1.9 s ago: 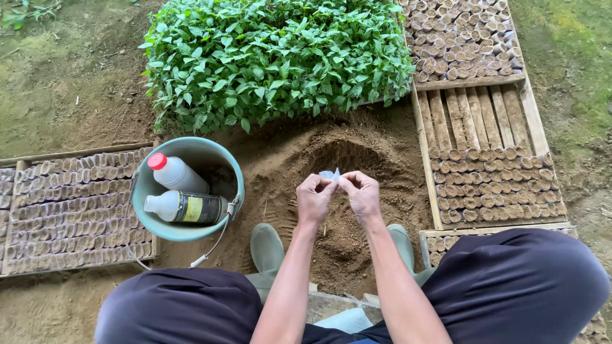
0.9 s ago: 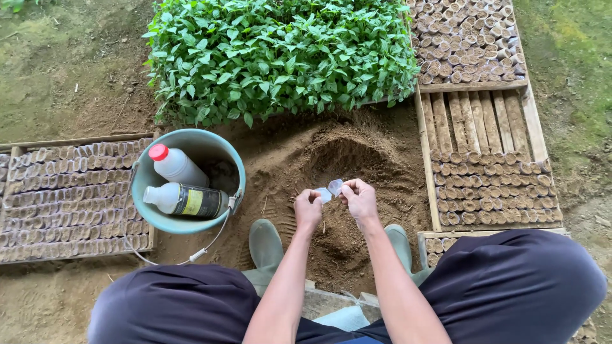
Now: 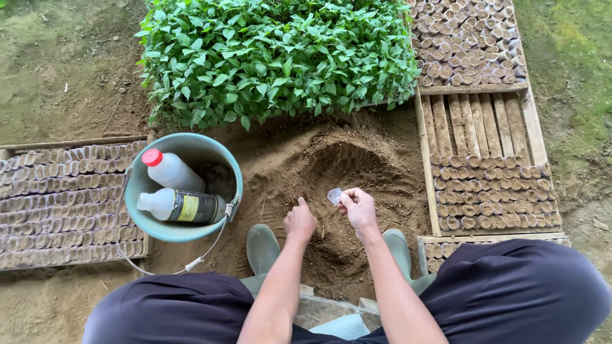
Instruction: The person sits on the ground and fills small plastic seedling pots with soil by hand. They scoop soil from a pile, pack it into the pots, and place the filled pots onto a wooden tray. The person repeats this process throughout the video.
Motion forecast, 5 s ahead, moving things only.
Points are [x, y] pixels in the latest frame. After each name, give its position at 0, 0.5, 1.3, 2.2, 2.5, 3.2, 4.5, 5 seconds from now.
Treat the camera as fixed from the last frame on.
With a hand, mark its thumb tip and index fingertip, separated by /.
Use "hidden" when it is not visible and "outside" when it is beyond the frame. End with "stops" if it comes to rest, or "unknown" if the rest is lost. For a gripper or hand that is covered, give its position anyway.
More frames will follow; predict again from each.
left hand: [307, 214]/[301, 202] [330, 193]/[329, 191] [337, 197]/[340, 197] [330, 192]/[333, 194] [330, 193]/[332, 196] [324, 198]/[322, 191] [334, 200]/[334, 203] [331, 206]/[331, 208]

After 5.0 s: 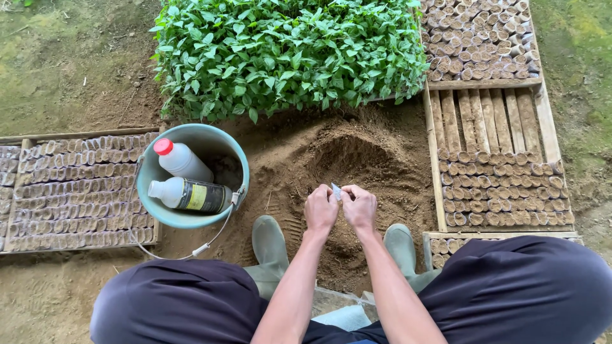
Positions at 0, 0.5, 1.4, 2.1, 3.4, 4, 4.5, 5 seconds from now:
small clear plastic seedling pot: [337, 192] [331, 191] [314, 184] [314, 186] [324, 191] [327, 191] [326, 193] [327, 201]
left hand: [334, 197]/[334, 199] [330, 197]/[332, 198] [316, 188]/[318, 189] [311, 189]/[314, 189] [327, 193]/[329, 194] stops
right hand: [342, 194]/[340, 191] [338, 193]/[337, 192] [320, 219]/[319, 201] [334, 194]/[332, 193] [332, 185]/[327, 189] [337, 188]/[335, 184] [331, 200]/[329, 198] [330, 204]/[328, 203]

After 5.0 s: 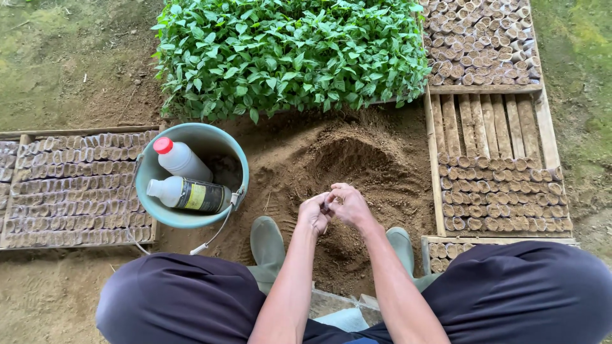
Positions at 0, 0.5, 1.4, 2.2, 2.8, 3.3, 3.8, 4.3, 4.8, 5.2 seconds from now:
small clear plastic seedling pot: [328, 204] [317, 196] [318, 194] [320, 194] [321, 194] [322, 193] [322, 201] [315, 197] [317, 194] [322, 195]
left hand: [327, 195]/[329, 193] [309, 188]/[314, 183] [310, 186]/[315, 182] [310, 187]/[314, 183] [311, 186]/[314, 183] [312, 187]/[315, 184] [321, 190]/[323, 187] [312, 189]/[316, 189] [309, 192]/[314, 183] [314, 193]/[317, 182]
right hand: [331, 206]/[329, 205] [325, 219]/[333, 200] [339, 201]/[338, 199] [334, 186]/[328, 183] [332, 188]/[326, 184] [331, 192]/[325, 182] [323, 201]/[320, 198] [327, 234]/[347, 227] [338, 202]/[337, 202] [333, 185]/[328, 183]

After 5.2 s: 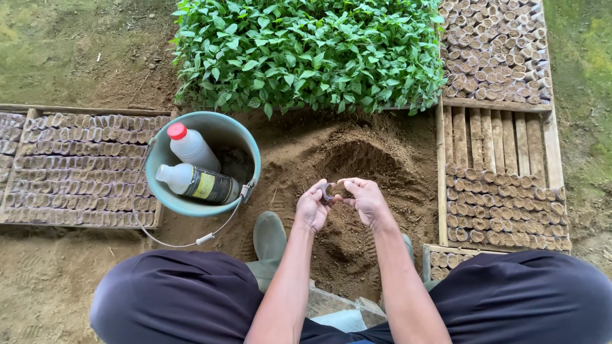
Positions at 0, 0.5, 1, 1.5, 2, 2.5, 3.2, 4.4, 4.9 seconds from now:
small clear plastic seedling pot: [329, 193] [329, 192] [330, 192] [326, 192] [315, 186] [308, 182] [303, 175] [329, 187] [331, 190]
left hand: [321, 191]/[325, 179] [322, 188]/[326, 178] [323, 188]/[326, 179] [321, 184]/[326, 179] [309, 183]/[316, 183] [300, 179]/[309, 177] [295, 169]/[302, 163] [319, 180]/[323, 173] [323, 181]/[325, 175]
right hand: [344, 183]/[339, 181] [342, 182]/[335, 181] [337, 184]/[332, 178] [334, 199]/[328, 185] [342, 198]/[345, 187] [330, 190]/[335, 188] [317, 181]/[318, 161] [339, 178]/[333, 176] [339, 183]/[330, 179]

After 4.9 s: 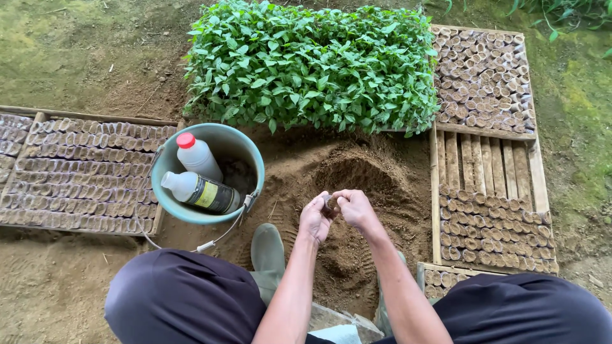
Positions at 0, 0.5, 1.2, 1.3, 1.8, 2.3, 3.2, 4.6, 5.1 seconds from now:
left hand: [323, 197]/[326, 191] [331, 198]/[335, 193] [335, 199]/[340, 195] [335, 197]/[339, 193] [330, 198]/[333, 192] [321, 197]/[323, 194] [322, 199]/[323, 186] [322, 195]/[329, 189] [329, 197]/[334, 191]
right hand: [340, 199]/[332, 195] [335, 200]/[336, 197] [337, 202]/[334, 198] [340, 198]/[338, 195] [332, 205]/[330, 199] [348, 194]/[348, 189] [329, 248]/[340, 231] [339, 197]/[340, 188] [334, 197]/[335, 189]

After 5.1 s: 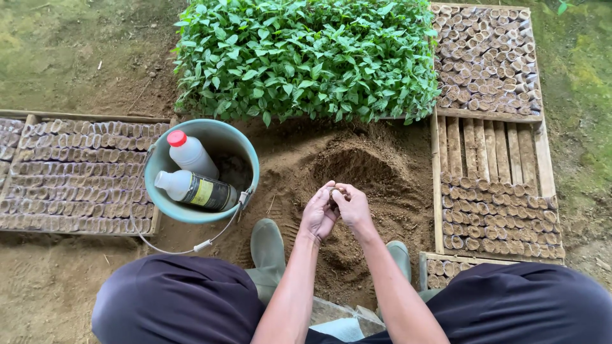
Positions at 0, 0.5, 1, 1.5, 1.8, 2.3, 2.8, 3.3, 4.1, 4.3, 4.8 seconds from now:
small clear plastic seedling pot: [333, 197] [333, 196] [335, 194] [339, 191] [349, 190] [375, 193] [441, 160] [546, 136] [528, 190] stops
left hand: [327, 191]/[332, 184] [327, 190]/[332, 182] [330, 188]/[334, 180] [333, 186]/[338, 178] [339, 183]/[348, 176] [366, 185]/[374, 178] [426, 157]/[431, 158] [494, 143]/[496, 147] [559, 167]/[538, 185] [566, 168]/[540, 190] [562, 171]/[536, 190]
right hand: [332, 191]/[332, 183] [334, 184]/[330, 182] [338, 179]/[337, 179] [349, 179]/[349, 181] [365, 180]/[363, 185] [388, 185]/[388, 185] [451, 155]/[450, 154] [553, 132]/[551, 133] [528, 189]/[527, 189] stops

